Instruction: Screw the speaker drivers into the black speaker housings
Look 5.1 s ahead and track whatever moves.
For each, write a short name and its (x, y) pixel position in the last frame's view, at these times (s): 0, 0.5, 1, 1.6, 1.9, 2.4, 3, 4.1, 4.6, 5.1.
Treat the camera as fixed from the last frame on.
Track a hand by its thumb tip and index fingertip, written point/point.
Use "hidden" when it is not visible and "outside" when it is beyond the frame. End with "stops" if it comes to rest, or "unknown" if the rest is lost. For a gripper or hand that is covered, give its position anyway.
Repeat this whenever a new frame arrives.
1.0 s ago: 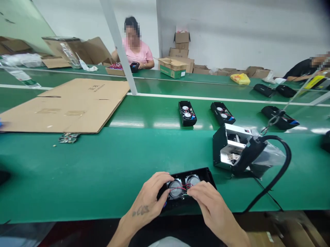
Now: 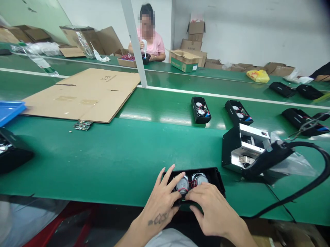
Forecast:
black speaker housing with two drivers: (195, 184) (195, 175) (191, 171) (191, 171) (193, 173) (192, 185) (191, 181) (202, 175) (200, 174) (199, 172)
black corded electric screwdriver: (266, 160) (266, 160) (266, 160) (266, 160) (266, 160) (266, 158) (312, 159) (257, 186) (237, 187) (222, 187)
left hand: (174, 201)/(182, 198) (181, 197)/(185, 186) (186, 185)/(176, 177) (187, 185)/(176, 175) (183, 192)/(178, 182) (184, 200)/(178, 198) (189, 200)/(180, 194) (196, 190)/(201, 180) (198, 188)/(200, 181) (197, 185)/(203, 176)
right hand: (195, 207)/(186, 205) (191, 190)/(184, 187) (186, 181)/(185, 174) (183, 179)/(184, 173) (191, 180)/(185, 170) (252, 161)/(259, 158) (279, 146)/(288, 150) (213, 179)/(220, 170) unknown

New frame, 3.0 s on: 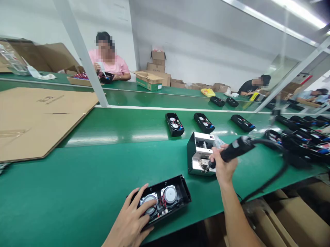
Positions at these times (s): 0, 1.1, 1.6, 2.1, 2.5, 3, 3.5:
black speaker housing with two drivers: (160, 201) (170, 190) (169, 190) (167, 188) (164, 192) stops
black corded electric screwdriver: (231, 152) (195, 185) (185, 191) (176, 196) (239, 151) (223, 162) (222, 181)
left hand: (158, 226)/(147, 223) (166, 210)/(169, 196) (167, 206)/(168, 197) (166, 203)/(171, 191) (161, 208)/(157, 206) (168, 208)/(170, 200) (169, 208)/(169, 205)
right hand: (215, 147)/(222, 148) (164, 192)/(169, 180) unknown

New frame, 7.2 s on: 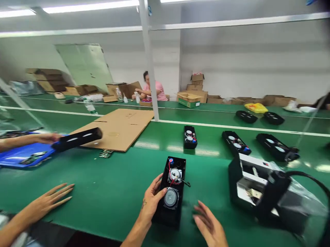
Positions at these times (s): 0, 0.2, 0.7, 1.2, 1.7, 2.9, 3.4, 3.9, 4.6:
black speaker housing with two drivers: (172, 190) (190, 196) (200, 218) (195, 212) (199, 215) (201, 218) (201, 204) stops
left hand: (167, 187)/(164, 174) (183, 196)/(180, 181) (182, 217)/(182, 195) (184, 212)/(185, 204) (183, 203)/(184, 201) (186, 234)/(195, 226) (191, 222)/(186, 212) (192, 215)/(188, 207) (193, 216)/(185, 209)
right hand: (197, 214)/(195, 200) (198, 213)/(194, 195) (213, 207)/(200, 205) (194, 192)/(199, 199) (205, 220)/(198, 225) (200, 236)/(188, 228) (197, 213)/(190, 205) (196, 212)/(192, 207) (193, 212)/(191, 205)

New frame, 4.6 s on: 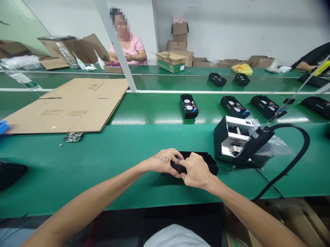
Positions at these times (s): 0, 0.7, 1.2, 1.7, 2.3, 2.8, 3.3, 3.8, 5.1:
black speaker housing with two drivers: (190, 165) (188, 173) (187, 173) (191, 169) stops
black corded electric screwdriver: (252, 145) (254, 144) (260, 150) (274, 138) (295, 166) outside (263, 152) (281, 133) (220, 164)
left hand: (182, 178)/(174, 174) (177, 189)/(175, 184) (179, 188)/(176, 185) (183, 182)/(181, 180) (185, 185)/(182, 181) (186, 185)/(183, 179) (184, 182)/(182, 178) (183, 180)/(182, 179) (188, 185)/(188, 177)
right hand: (182, 174)/(179, 169) (244, 146)/(254, 141) (246, 145)/(250, 147) (246, 135)/(253, 132) (265, 159)/(267, 152) (302, 125)/(318, 127) (246, 147)/(251, 150) (253, 127)/(260, 131) (187, 167)/(193, 163)

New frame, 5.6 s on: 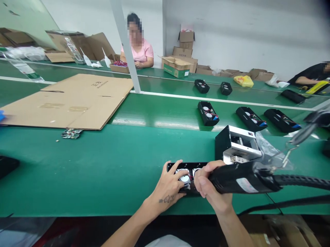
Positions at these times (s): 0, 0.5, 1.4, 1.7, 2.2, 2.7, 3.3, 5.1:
black corded electric screwdriver: (239, 179) (314, 184) (292, 184) (295, 195) (260, 182) (300, 191) (269, 151) hidden
right hand: (201, 177)/(206, 172) (260, 165)/(272, 166) (256, 175)/(260, 169) (250, 180)/(257, 175) (228, 173)/(233, 171) (259, 175)/(267, 173) (245, 148)/(251, 150) unknown

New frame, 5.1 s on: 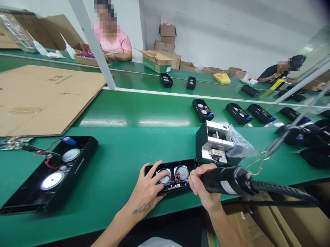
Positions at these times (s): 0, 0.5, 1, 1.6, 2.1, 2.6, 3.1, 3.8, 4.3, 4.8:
black corded electric screwdriver: hidden hidden (250, 147) (243, 164) (258, 143) (238, 158) (257, 188) (205, 178) (201, 179) (198, 179)
left hand: (166, 193)/(162, 189) (166, 194)/(163, 189) (166, 193)/(163, 188) (166, 193)/(164, 189) (166, 192)/(163, 189) (165, 193)/(163, 189) (166, 193)/(164, 189) (168, 193)/(170, 187) (169, 190)/(172, 184) (167, 192)/(170, 186)

